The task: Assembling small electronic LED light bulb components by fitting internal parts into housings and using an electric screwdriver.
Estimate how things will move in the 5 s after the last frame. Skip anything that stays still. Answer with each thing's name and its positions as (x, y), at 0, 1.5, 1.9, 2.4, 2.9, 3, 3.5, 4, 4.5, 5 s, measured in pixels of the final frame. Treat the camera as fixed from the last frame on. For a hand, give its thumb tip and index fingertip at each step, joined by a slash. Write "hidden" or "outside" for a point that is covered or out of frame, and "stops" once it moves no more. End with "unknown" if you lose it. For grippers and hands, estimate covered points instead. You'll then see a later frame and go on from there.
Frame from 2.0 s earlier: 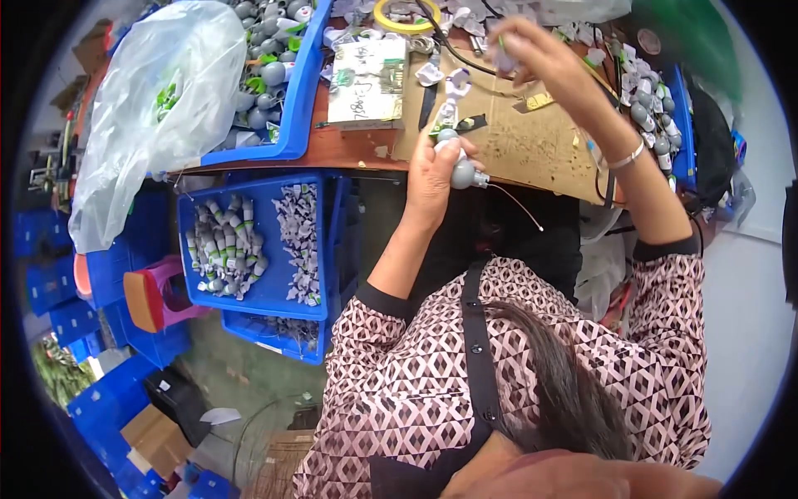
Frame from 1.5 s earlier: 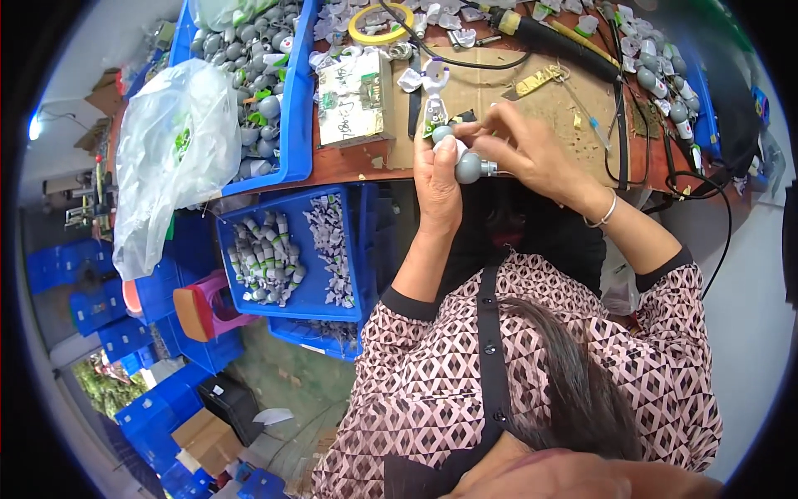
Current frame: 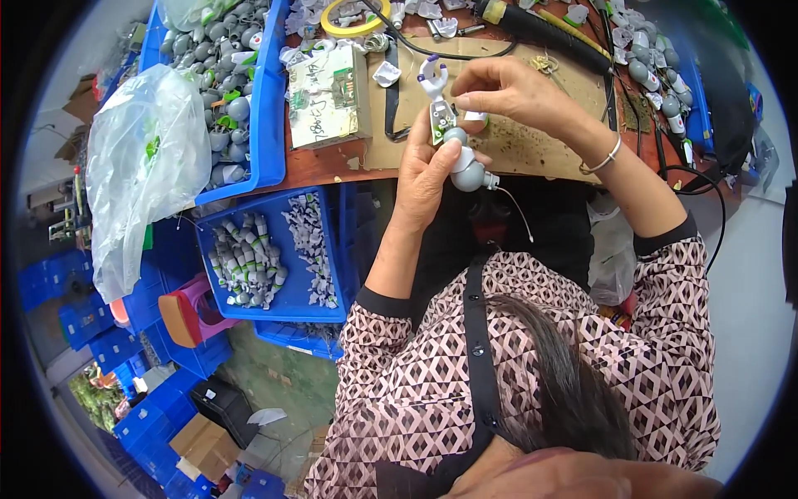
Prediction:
grey and white jointed toy arm with wire: (451, 135) (443, 141) (437, 144) (442, 147) (446, 147) (447, 147) (449, 144) (453, 149) (424, 171) (441, 184)
white shell cover with green rim: (474, 115) (474, 115) (470, 109) (466, 104) (455, 131) (455, 131) (458, 130) (453, 140) (438, 159) (450, 177)
left hand: (456, 139)/(451, 102) (450, 144)/(429, 100) (441, 148)/(421, 108) (449, 153)/(423, 110) (456, 155)/(432, 110) (458, 155)/(432, 109) (470, 154)/(433, 108) (474, 162)/(419, 104) (452, 179)/(440, 146) (462, 186)/(444, 180)
right hand: (460, 101)/(463, 101) (458, 92)/(464, 89) (467, 104)/(466, 86) (470, 108)/(470, 87) (451, 132)/(449, 121) (450, 132)/(450, 121) (451, 130)/(456, 121) (444, 129)/(436, 123) (469, 155)/(457, 132) (480, 181)/(473, 160)

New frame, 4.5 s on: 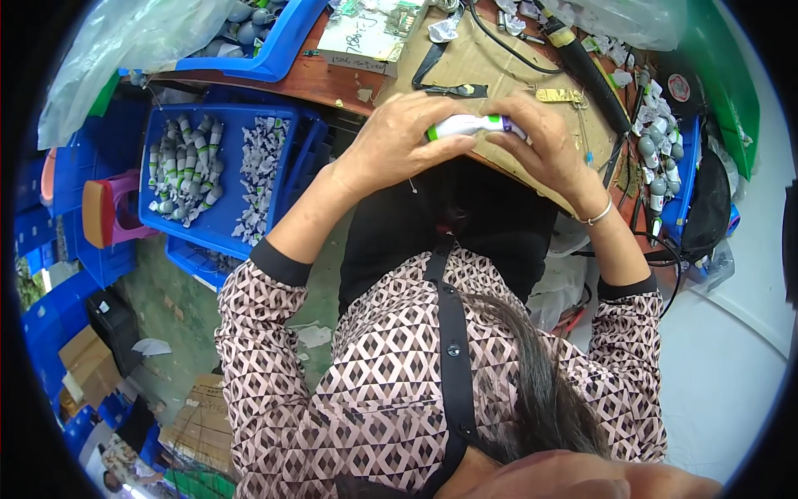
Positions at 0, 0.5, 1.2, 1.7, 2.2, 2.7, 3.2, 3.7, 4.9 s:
grey and white jointed toy arm with wire: (439, 130) (448, 150) (448, 156) (448, 160) (436, 151) (438, 161) (435, 147) (451, 124) (449, 116)
white shell cover with green rim: (456, 126) (458, 148) (453, 155) (451, 159) (444, 149) (447, 147) (450, 127) (453, 107) (478, 77)
left hand: (463, 150)/(465, 115) (468, 161)/(453, 148) (457, 163)/(446, 150) (454, 164)/(443, 153) (454, 157)/(444, 143) (452, 143)/(447, 159) (429, 108)/(461, 142) (464, 143)/(451, 84) (461, 118)/(461, 102)
right hand: (490, 136)/(491, 110) (487, 164)/(490, 142) (480, 163)/(479, 142) (479, 173)/(475, 150) (480, 155)/(478, 135) (478, 124)/(471, 126) (459, 70)/(461, 96) (469, 112)/(474, 70) (484, 95)/(466, 58)

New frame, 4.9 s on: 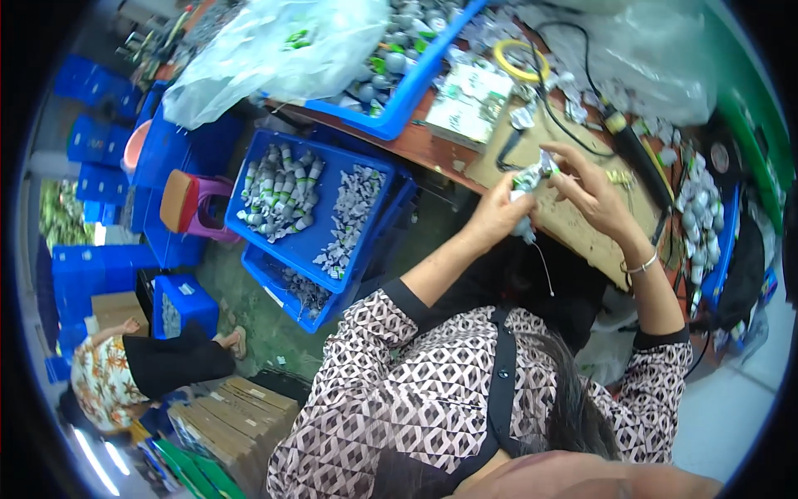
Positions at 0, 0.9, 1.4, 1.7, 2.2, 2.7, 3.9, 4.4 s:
grey and white jointed toy arm with wire: (524, 193) (544, 156) (574, 156) (571, 152) (560, 170) (562, 193) (555, 165) (548, 176)
left hand: (533, 196)/(534, 183) (550, 151)/(556, 141) (583, 163)/(588, 132) (577, 154)/(579, 127) (560, 165)/(568, 162) (571, 196)/(572, 190) (558, 170)/(564, 162) (550, 179)/(556, 177)
right hand: (551, 179)/(540, 147) (557, 167)/(562, 168) (577, 192)/(572, 179) (569, 184)/(564, 177) (597, 163)/(596, 149) (583, 157)/(584, 150) (558, 191)/(569, 183) outside

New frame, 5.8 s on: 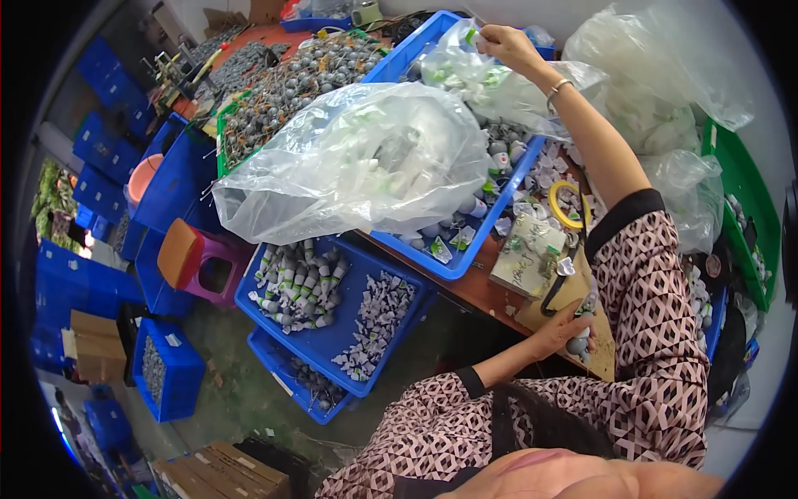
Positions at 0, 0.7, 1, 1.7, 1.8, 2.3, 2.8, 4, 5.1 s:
grey and white jointed toy arm with wire: (583, 318) (564, 313) (569, 327) (576, 324) (577, 327) (580, 330) (579, 332) (573, 353) (568, 359)
white shell cover with green rim: (481, 42) hidden hidden (598, 318) (594, 322) (592, 325) (590, 326) (578, 354) (571, 359)
left hand: (590, 317)/(593, 314) (570, 317)/(571, 288) (580, 328)/(579, 315) (582, 327)/(581, 317) (584, 331)/(583, 319) (589, 343)/(580, 316) (592, 345)/(582, 319) (581, 360)/(578, 349) (572, 363)/(567, 353)
right hand: (484, 44)/(486, 42) (600, 334)/(597, 325) (597, 330)/(601, 322) (604, 314)/(597, 310) (600, 319)/(593, 314) (597, 323)/(591, 319) (594, 324)/(591, 323) (588, 358)/(593, 350) (590, 358)/(588, 355)

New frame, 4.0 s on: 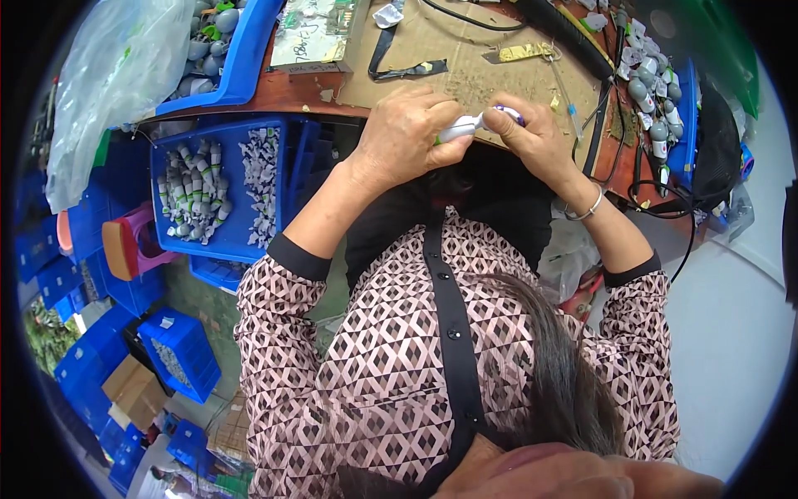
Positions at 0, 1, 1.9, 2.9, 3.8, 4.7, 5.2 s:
grey and white jointed toy arm with wire: (451, 130) (442, 139) (428, 134) (421, 121) (404, 112) (422, 115) (419, 118)
white shell cover with green rim: (460, 128) (448, 137) hidden (425, 119) (412, 106) (429, 111) (425, 114)
left hand: (464, 136)/(452, 121) (454, 143)/(437, 131) (422, 94)/(451, 131) (431, 124)/(423, 113) (424, 113)/(417, 102) (434, 112)/(418, 110) (430, 119)/(416, 113)
right hand: (482, 132)/(490, 121) (474, 128)/(479, 127) (443, 36)/(430, 76) (455, 114)/(450, 102) (430, 78)/(428, 91) (453, 95)/(453, 93) (447, 91)/(452, 100)

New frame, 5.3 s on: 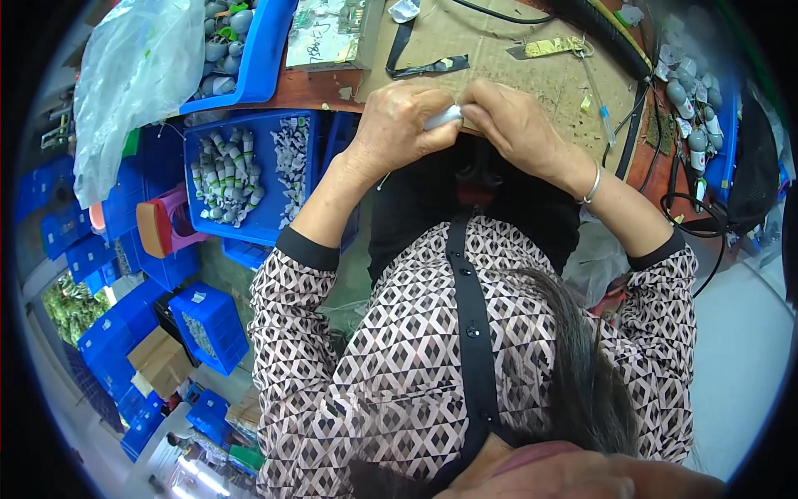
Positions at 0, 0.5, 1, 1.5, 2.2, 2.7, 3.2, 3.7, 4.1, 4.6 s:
grey and white jointed toy arm with wire: (436, 120) (451, 92) (474, 99) (458, 78) (462, 92) (454, 69) (469, 79) (432, 31) (476, 60) (488, 52)
white shell cover with green rim: (443, 117) (456, 75) (479, 85) (461, 66) (463, 75) outside hidden hidden hidden hidden
left hand: (450, 122)/(437, 113) (477, 100)/(450, 47) (498, 107)/(465, 41) (478, 102)/(433, 38) (473, 101)/(458, 73) (461, 78)/(467, 60) (474, 78)/(487, 59) (429, 32)/(447, 14) (475, 65)/(474, 22) (487, 61)/(483, 18)
right hand: (467, 102)/(476, 100) (500, 26)/(464, 29) (499, 66)/(463, 55) (464, 93)/(473, 56) (468, 82)/(464, 57) outside unknown

